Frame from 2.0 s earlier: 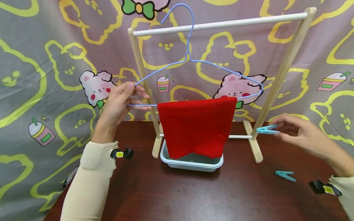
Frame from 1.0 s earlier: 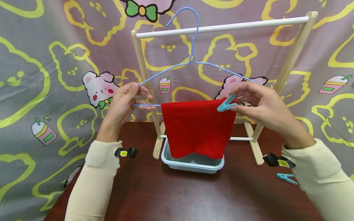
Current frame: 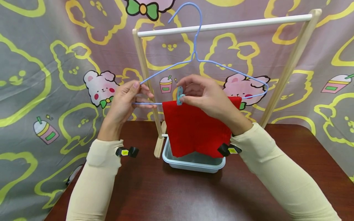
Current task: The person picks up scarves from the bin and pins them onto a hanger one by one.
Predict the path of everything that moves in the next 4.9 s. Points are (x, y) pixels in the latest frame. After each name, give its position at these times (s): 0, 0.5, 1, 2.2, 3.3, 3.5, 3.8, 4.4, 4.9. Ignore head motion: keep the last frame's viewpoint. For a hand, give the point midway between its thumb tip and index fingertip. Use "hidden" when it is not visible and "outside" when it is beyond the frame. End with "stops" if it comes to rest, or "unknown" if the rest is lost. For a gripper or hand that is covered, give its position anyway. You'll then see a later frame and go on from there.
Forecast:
teal clothespin: (180, 96) (169, 94) (168, 98) (166, 102) stops
right hand: (178, 93) (168, 90) (168, 94) (173, 96) (246, 133) (255, 140) (267, 151) (284, 169) (288, 174)

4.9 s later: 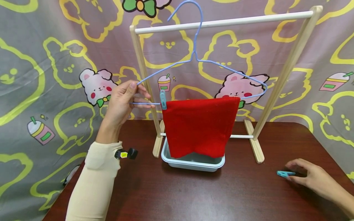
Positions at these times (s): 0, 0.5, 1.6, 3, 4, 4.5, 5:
blue wire hanger: (194, 58) (194, 58) (196, 59) (195, 58) (195, 62) stops
teal clothespin: (286, 174) (286, 175) (262, 138) (249, 102) (243, 101) (240, 105) (240, 101)
left hand: (140, 86) (140, 87) (140, 86) (138, 87) (136, 88) (134, 90) (132, 88)
right hand: (287, 173) (290, 176) (264, 139) (254, 100) (248, 97) (244, 101) (243, 96)

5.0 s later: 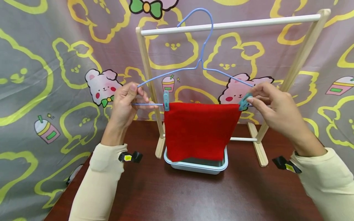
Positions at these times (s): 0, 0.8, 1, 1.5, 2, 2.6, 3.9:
blue wire hanger: (200, 66) (195, 60) (196, 60) (197, 61) (198, 61) (200, 63) (215, 43)
red scarf: (200, 132) (201, 132) (200, 132) (200, 131) (200, 132) (201, 132) (210, 121)
teal clothespin: (166, 101) (163, 102) (163, 102) (164, 102) (165, 102) (166, 102) (176, 87)
teal clothespin: (245, 103) (245, 102) (244, 102) (243, 101) (243, 101) (245, 103) (256, 93)
left hand: (138, 89) (135, 89) (136, 89) (138, 89) (138, 89) (140, 91) (152, 92)
right hand: (248, 98) (247, 96) (246, 94) (263, 84) (253, 83) (248, 89) (262, 73)

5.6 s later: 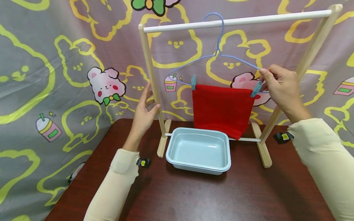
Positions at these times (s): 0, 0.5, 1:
blue wire hanger: (218, 53) (214, 57) (207, 58)
red scarf: (222, 110) (213, 111) (209, 111)
teal clothespin: (194, 83) (187, 85) (182, 86)
teal clothespin: (257, 90) (247, 94) (242, 96)
right hand: (261, 74) (250, 79) (245, 82)

